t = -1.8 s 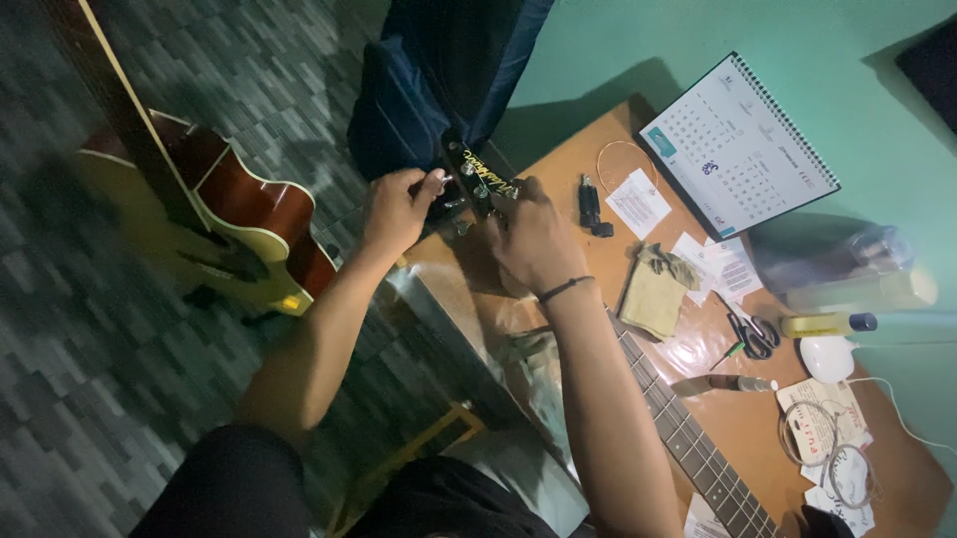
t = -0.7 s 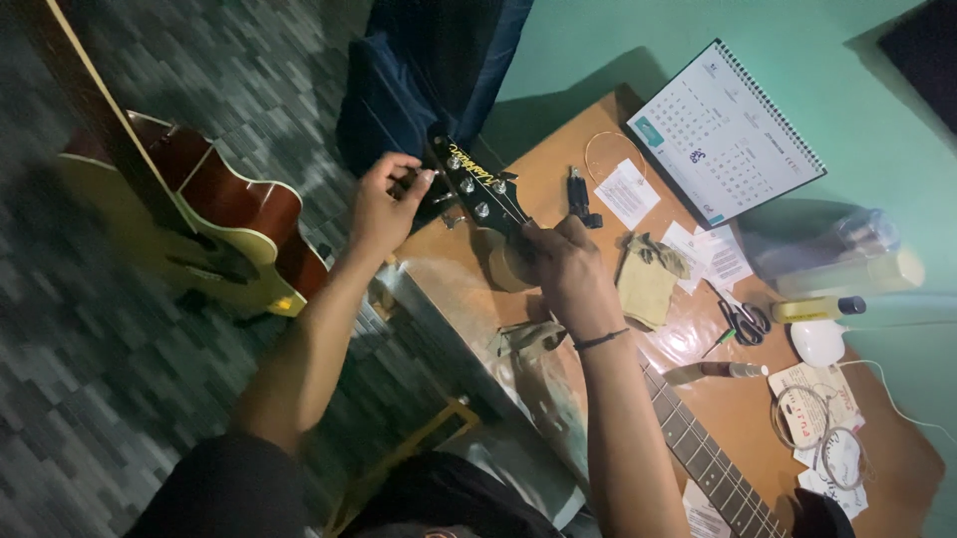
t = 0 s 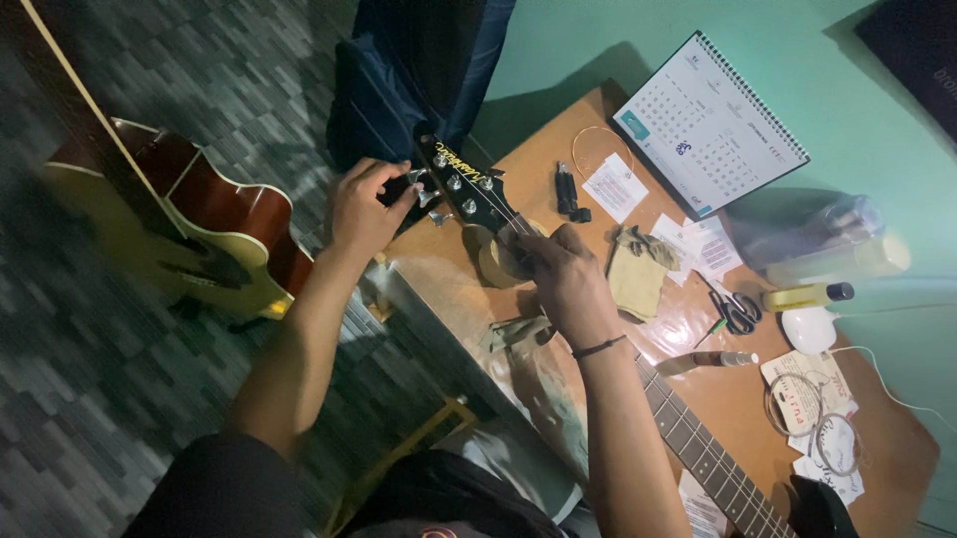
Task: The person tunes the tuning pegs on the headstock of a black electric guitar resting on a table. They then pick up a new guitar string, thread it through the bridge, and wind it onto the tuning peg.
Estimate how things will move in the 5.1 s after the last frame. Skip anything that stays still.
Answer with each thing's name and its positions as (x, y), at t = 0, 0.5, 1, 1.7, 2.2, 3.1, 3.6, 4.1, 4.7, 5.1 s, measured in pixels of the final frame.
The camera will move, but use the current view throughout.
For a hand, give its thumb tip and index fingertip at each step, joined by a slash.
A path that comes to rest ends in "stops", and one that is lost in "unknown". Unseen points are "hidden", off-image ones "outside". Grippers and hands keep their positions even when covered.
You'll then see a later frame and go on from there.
left hand: (416, 189)/(407, 170) (411, 174)/(408, 193) (416, 175)/(404, 186) (412, 170)/(398, 164) (417, 179)/(406, 174) (426, 178)/(409, 176) (413, 173)/(407, 175) (414, 162)/(408, 183) stops
right hand: (541, 256)/(523, 243) (539, 265)/(519, 245) (522, 296)/(520, 244) (525, 291)/(521, 240) (512, 272)/(520, 239) stops

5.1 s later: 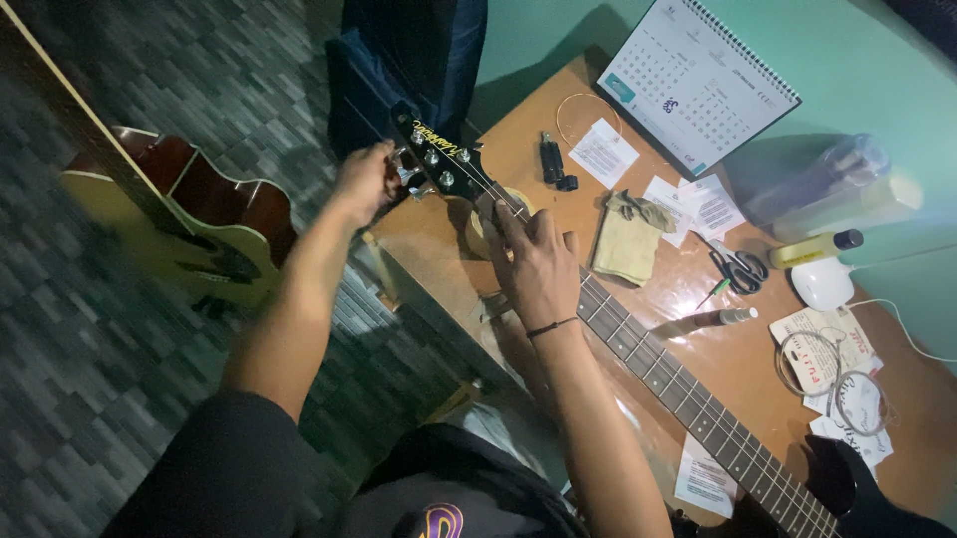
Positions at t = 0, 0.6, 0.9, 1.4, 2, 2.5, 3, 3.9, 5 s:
left hand: (388, 144)/(394, 169) (398, 150)/(389, 157) (381, 141)/(391, 170) (389, 136)/(398, 172) (403, 152)/(387, 148) (382, 141)/(388, 174) (385, 139)/(397, 175) stops
right hand: (495, 235)/(502, 209) (495, 234)/(501, 206) (496, 240)/(500, 205) (498, 248)/(501, 209) (550, 262)/(558, 254) (580, 291)/(596, 285) (595, 291)/(602, 288) (563, 248)/(564, 248) (545, 234)/(553, 242)

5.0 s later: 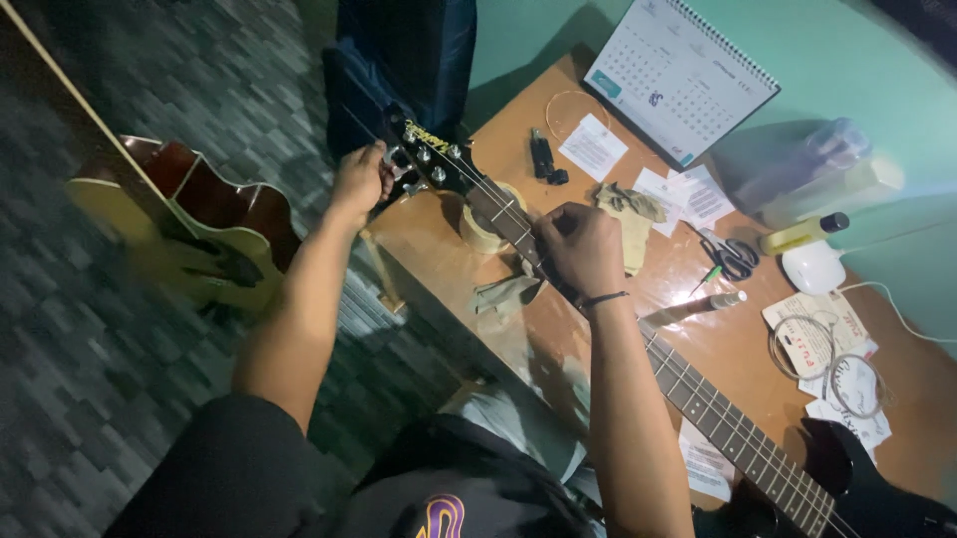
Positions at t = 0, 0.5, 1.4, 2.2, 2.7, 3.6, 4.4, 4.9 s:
left hand: (382, 145)/(394, 170) (391, 168)/(384, 149) (376, 137)/(389, 158) (396, 148)/(389, 171) (417, 136)/(413, 129) (386, 145)/(383, 162) (406, 140)/(400, 127) (410, 140)/(405, 131)
right hand: (536, 220)/(544, 228) (543, 243)/(556, 245) (560, 247)/(561, 249) (556, 249)/(561, 250) (560, 249)/(560, 247) (552, 254)/(561, 245) (556, 252)/(561, 246) (553, 262)/(560, 245)

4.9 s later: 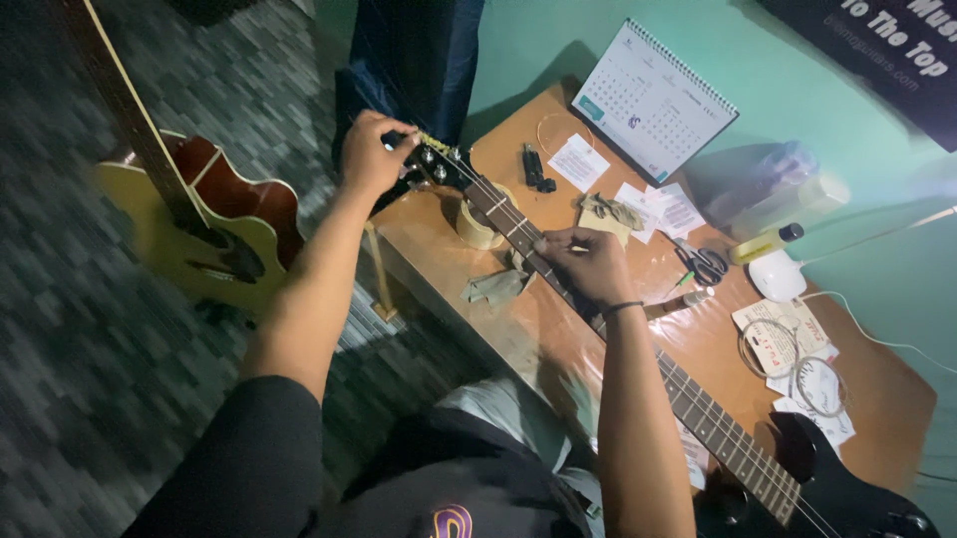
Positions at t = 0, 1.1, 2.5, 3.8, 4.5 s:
black electric guitar: (730, 444) (730, 444) (668, 387) (714, 431) (721, 434)
coiled guitar string: (818, 386) (818, 386) (818, 386) (855, 401) (824, 394)
left hand: (413, 142)/(410, 134) (390, 139)/(398, 172) (497, 231)/(515, 206) (675, 342)/(647, 334) (721, 373)/(695, 363)
right hand: (539, 249)/(545, 235) (556, 260)/(562, 257) (680, 436)/(705, 384) (858, 391)/(859, 389) (785, 362)/(779, 367)

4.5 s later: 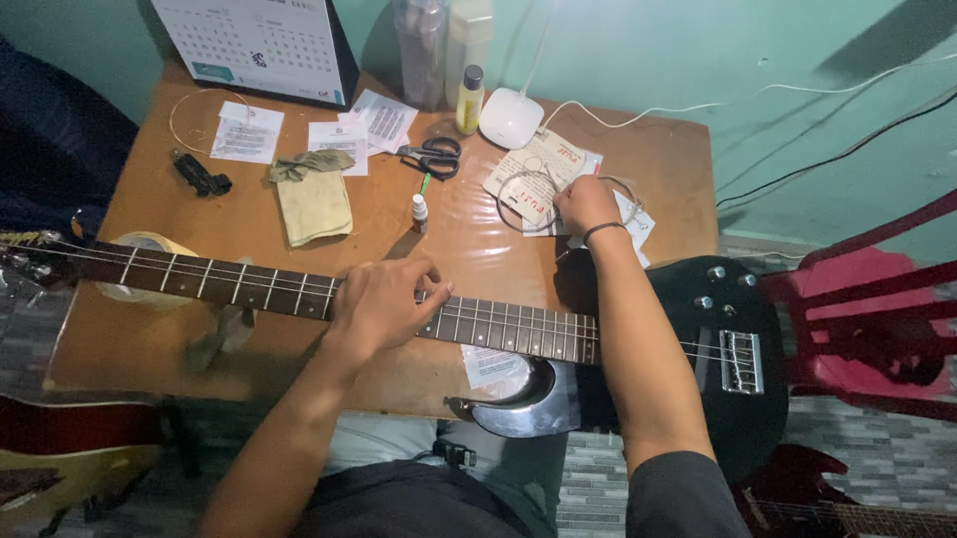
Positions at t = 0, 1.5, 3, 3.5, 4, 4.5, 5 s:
coiled guitar string: (528, 200) (533, 194) (533, 175) (547, 183) (547, 200) (557, 208) (584, 203)
coiled guitar string: (607, 203) (605, 205) (599, 205) (572, 219) (559, 229) stops
left hand: (450, 280)/(436, 280) (553, 182)/(554, 190) (542, 146)/(553, 153) (558, 162)/(558, 174) (561, 201)/(563, 181) (563, 202)/(566, 193) (546, 158)/(567, 165)
right hand: (561, 198)/(563, 203) (623, 221)/(648, 204) (648, 178)/(645, 182) (608, 191)/(615, 199) (583, 188)/(574, 198) (576, 189)/(572, 186) (616, 171)/(610, 172)

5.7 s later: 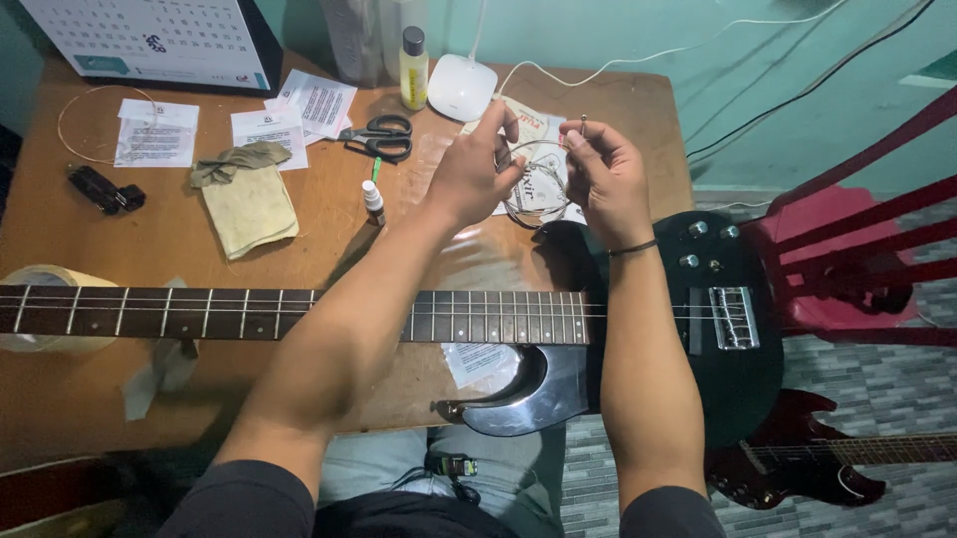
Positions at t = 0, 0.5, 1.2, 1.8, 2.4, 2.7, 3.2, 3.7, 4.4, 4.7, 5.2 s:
coiled guitar string: (541, 176) (607, 96) (557, 149) (551, 155) (544, 139) (551, 138) (552, 153) (550, 145) (548, 121) (541, 107) (531, 91)
left hand: (517, 160)/(511, 142) (494, 108)/(481, 38) (544, 142)/(548, 168) (534, 136)/(544, 143) (521, 120)/(524, 147) (533, 122)/(536, 152) (544, 131)/(537, 104) (533, 117)/(533, 161) (516, 105)/(506, 127) (507, 97)/(496, 124) (456, 68)/(453, 98)
right hand: (571, 135)/(562, 131) (683, 115)/(682, 97) (621, 116)/(621, 97) (583, 135)/(571, 140) (565, 136)/(561, 123) (585, 127)/(586, 97) (562, 138)/(553, 185) (572, 132)/(570, 131) (579, 133)/(573, 112) (569, 137)/(571, 108) (588, 124)/(568, 142)

